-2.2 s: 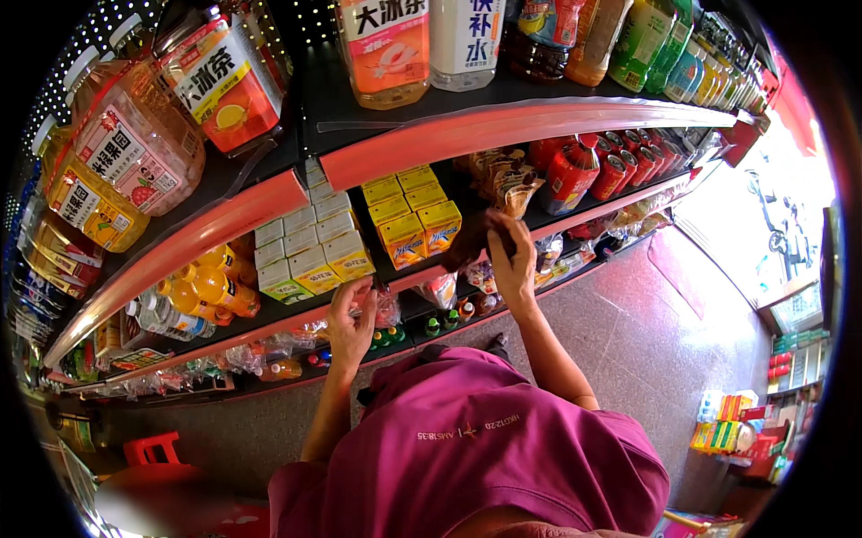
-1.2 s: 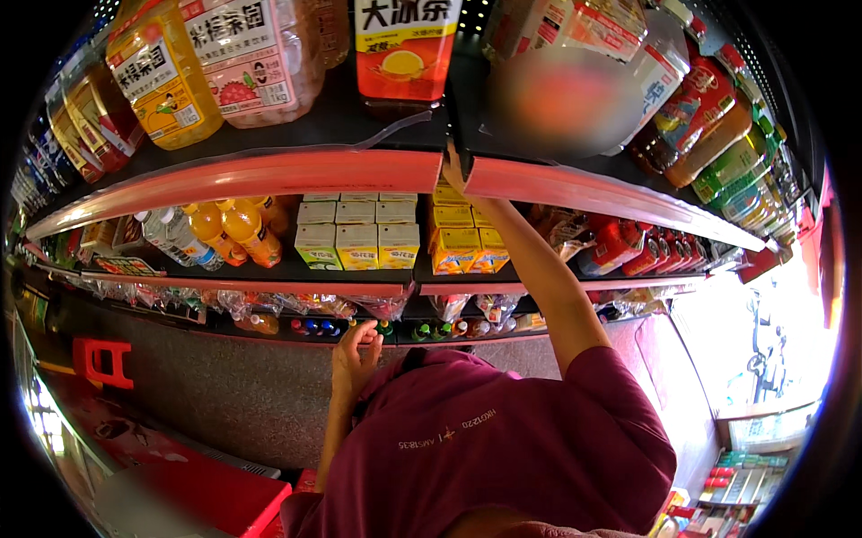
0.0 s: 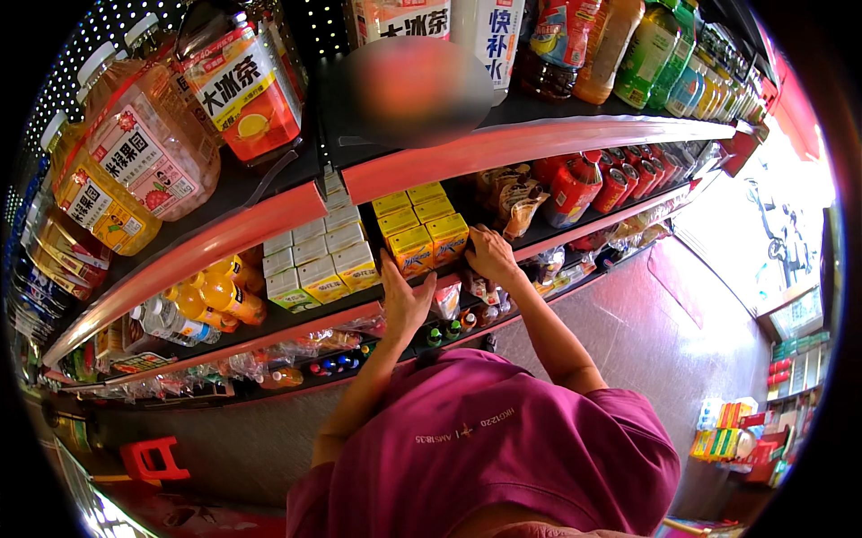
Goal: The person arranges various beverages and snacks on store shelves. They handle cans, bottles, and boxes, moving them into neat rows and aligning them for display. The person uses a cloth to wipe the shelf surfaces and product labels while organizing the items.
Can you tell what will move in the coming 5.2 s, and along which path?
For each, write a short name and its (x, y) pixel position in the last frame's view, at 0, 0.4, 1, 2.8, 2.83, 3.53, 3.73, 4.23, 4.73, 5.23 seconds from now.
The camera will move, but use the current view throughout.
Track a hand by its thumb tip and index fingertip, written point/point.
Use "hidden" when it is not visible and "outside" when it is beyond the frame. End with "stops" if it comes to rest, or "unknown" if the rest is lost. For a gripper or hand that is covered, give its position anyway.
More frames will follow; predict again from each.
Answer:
dark brown cloth: (470, 252) (463, 263) (463, 260) (435, 277) (445, 286) (430, 341) (431, 362) (400, 312) (377, 216) (379, 222)
left hand: (434, 275)/(380, 251) (420, 270)/(381, 246) (418, 267)/(385, 242) (413, 360)/(406, 336) (417, 355)/(412, 331) (422, 351)/(426, 328) (412, 370)/(426, 353) (351, 353)/(356, 338) (280, 297)/(271, 273) (279, 262)/(287, 247)
right hand: (468, 251)/(465, 230) (462, 252)/(463, 239) (462, 256)/(463, 241) (449, 272)/(436, 264) (459, 274)/(449, 267) (445, 367)/(437, 316) (428, 369)/(421, 332) (405, 317)/(405, 279) (371, 193)/(385, 173) (361, 186)/(380, 180)

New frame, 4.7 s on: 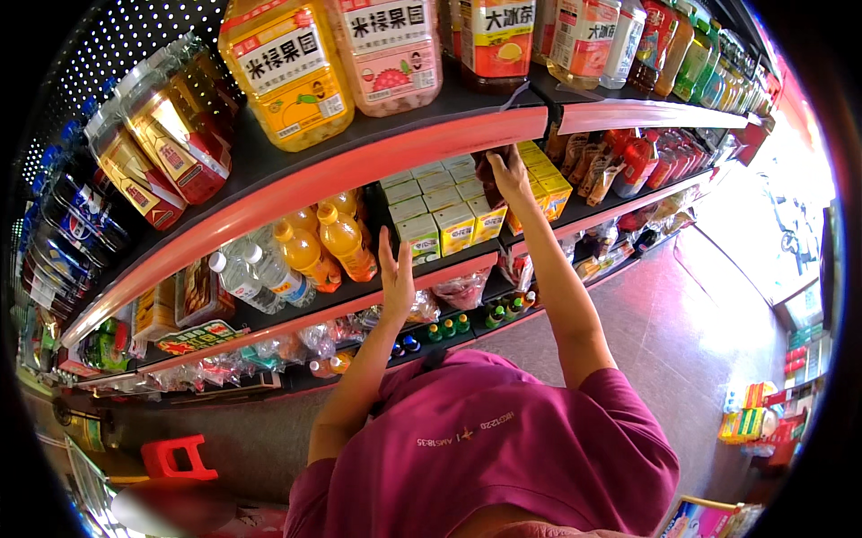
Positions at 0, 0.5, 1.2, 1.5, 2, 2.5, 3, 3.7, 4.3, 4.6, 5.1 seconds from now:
dark brown cloth: (492, 176) (489, 184) (484, 192) (476, 188) (462, 200) (445, 214) (426, 231) (453, 208) (439, 211) (432, 213) (420, 215)
left hand: (405, 246)/(384, 226) (395, 215)/(390, 208) (390, 220)/(394, 208) (386, 222)/(386, 211) (406, 237)/(398, 223) (453, 253)/(403, 235) (445, 250)/(397, 231) (432, 251)/(396, 225) (439, 256)/(393, 227) stops
right hand: (491, 154)/(497, 139) (481, 148)/(485, 149) (473, 151)/(469, 161) (465, 169)/(469, 153) (433, 156)/(421, 142) (400, 157)/(390, 147) (450, 242)/(426, 229) (466, 226)/(447, 206) (470, 158)/(465, 145) (463, 142)/(456, 130) (440, 217)/(421, 200)

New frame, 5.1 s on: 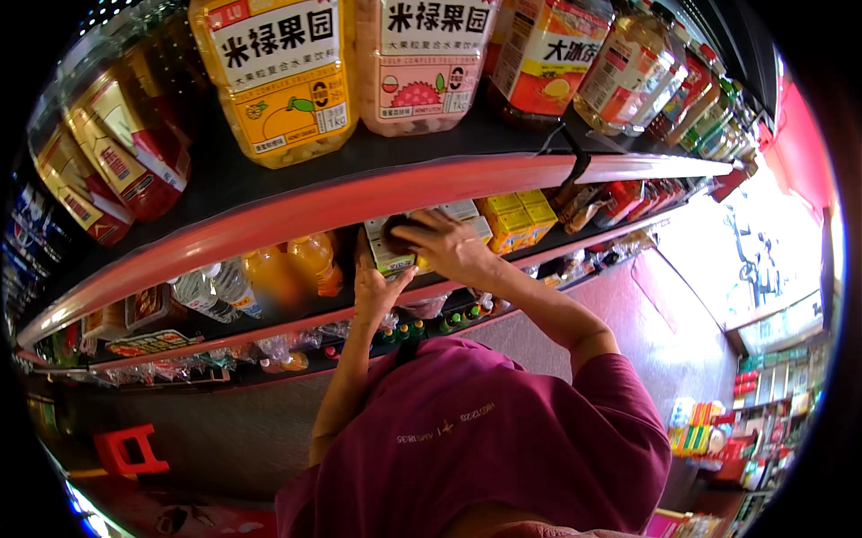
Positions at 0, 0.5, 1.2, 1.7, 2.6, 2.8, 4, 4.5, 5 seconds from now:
dark brown cloth: (400, 234) (485, 224) (450, 216) (426, 248) (382, 309) (376, 336) (257, 243) (291, 286) (366, 238)
left hand: (412, 270)/(366, 232) (416, 271)/(376, 231) (410, 268)/(362, 233) (417, 299)/(369, 270) (381, 321)/(384, 308) (353, 329)/(355, 315) (238, 267)/(221, 230) (246, 268)/(227, 232) (321, 271)/(296, 232)
right hand: (421, 237)/(403, 217) (487, 234)/(498, 213) (461, 230)/(450, 205) (413, 139)/(411, 122) (395, 313)/(389, 293) (386, 329)/(384, 311) (267, 257)/(247, 226) (313, 302)/(289, 281) (370, 223)/(362, 205)

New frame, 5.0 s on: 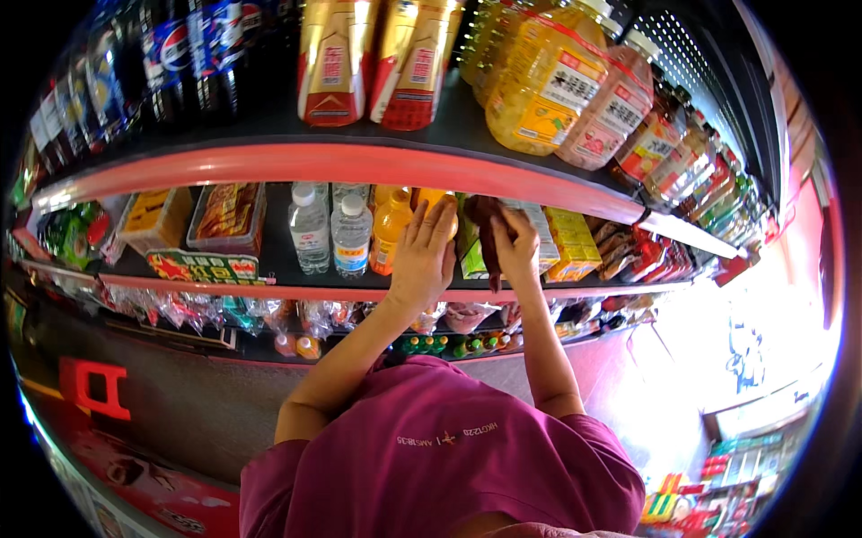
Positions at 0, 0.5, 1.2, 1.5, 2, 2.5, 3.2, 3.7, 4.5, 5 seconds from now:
dark brown cloth: (486, 229) (481, 209) (444, 181) hidden hidden hidden (483, 285) (391, 296) (358, 293) (309, 271)
left hand: (446, 243)/(446, 203) (454, 267)/(447, 225) (443, 282)/(434, 246) (440, 286)/(431, 250) (434, 286)/(428, 248) (429, 289)/(422, 259) (438, 317)/(441, 299) (391, 288)/(402, 285) (259, 257)/(264, 244) (261, 201)/(284, 192)
right hand: (493, 218)/(491, 202) (475, 169)/(481, 162) (442, 163)/(443, 147) (456, 136)/(460, 126) (465, 130)/(469, 121) (465, 152)/(467, 142) (488, 280)/(489, 268) (392, 323)/(413, 286) (363, 308)/(355, 281) (312, 282)/(297, 258)

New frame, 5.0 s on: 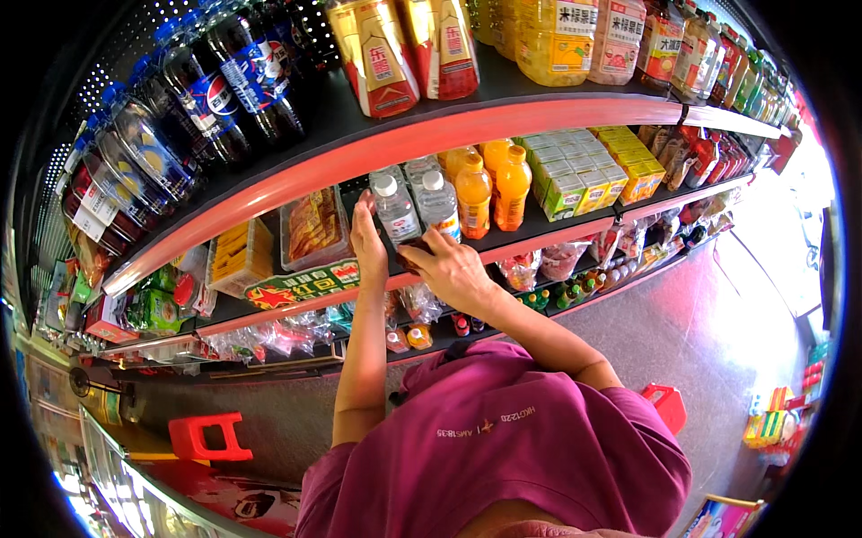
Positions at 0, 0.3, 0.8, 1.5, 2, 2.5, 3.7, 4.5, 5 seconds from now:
dark brown cloth: (414, 252) (387, 187) (413, 179) (449, 170) (455, 247) (600, 235) (595, 132) (345, 107) outside
left hand: (346, 206)/(363, 193) (355, 200)/(375, 189) (367, 171)/(388, 161) (363, 178)/(385, 167) (354, 186)/(378, 176) (388, 254)/(382, 239) (465, 311)/(472, 294) (322, 308)/(322, 294) (386, 64)/(298, 15)
right hand: (418, 261)/(399, 242) (391, 211)/(372, 184) (394, 165)/(394, 152) (440, 174)/(438, 150) (464, 281)/(447, 258) (595, 250)/(602, 233) (593, 149)/(614, 122) (381, 122)/(348, 79) outside

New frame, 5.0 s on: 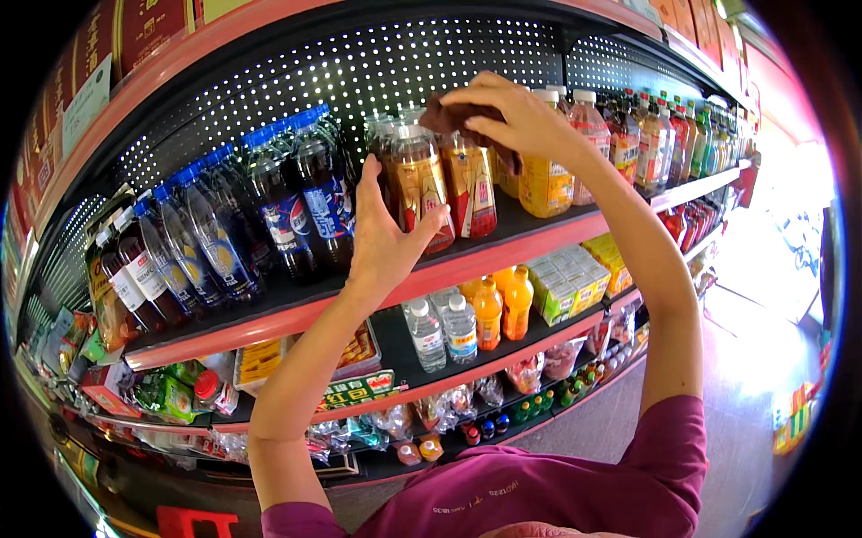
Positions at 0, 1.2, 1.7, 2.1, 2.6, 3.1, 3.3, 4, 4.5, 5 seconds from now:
dark brown cloth: (461, 122) (406, 101) (393, 120) (404, 102) (477, 202) (488, 229) (543, 208) (551, 136) (553, 110) (598, 106)
left hand: (439, 214)/(370, 163) (456, 234)/(388, 190) (458, 231)/(387, 189) (450, 228)/(383, 184) (453, 231)/(384, 185) (449, 229)/(405, 183) (440, 220)/(375, 174) (545, 198)/(504, 143) (540, 210)/(508, 157) (533, 209)/(498, 159)
right hand: (473, 125)/(448, 103) (396, 97)/(385, 94) (392, 117)/(367, 119) (436, 106)/(405, 97) (492, 191)/(470, 172) (511, 238)/(490, 224) (564, 221)/(542, 204) (566, 172)/(551, 147) (564, 139)/(552, 110) (603, 133)/(597, 109)

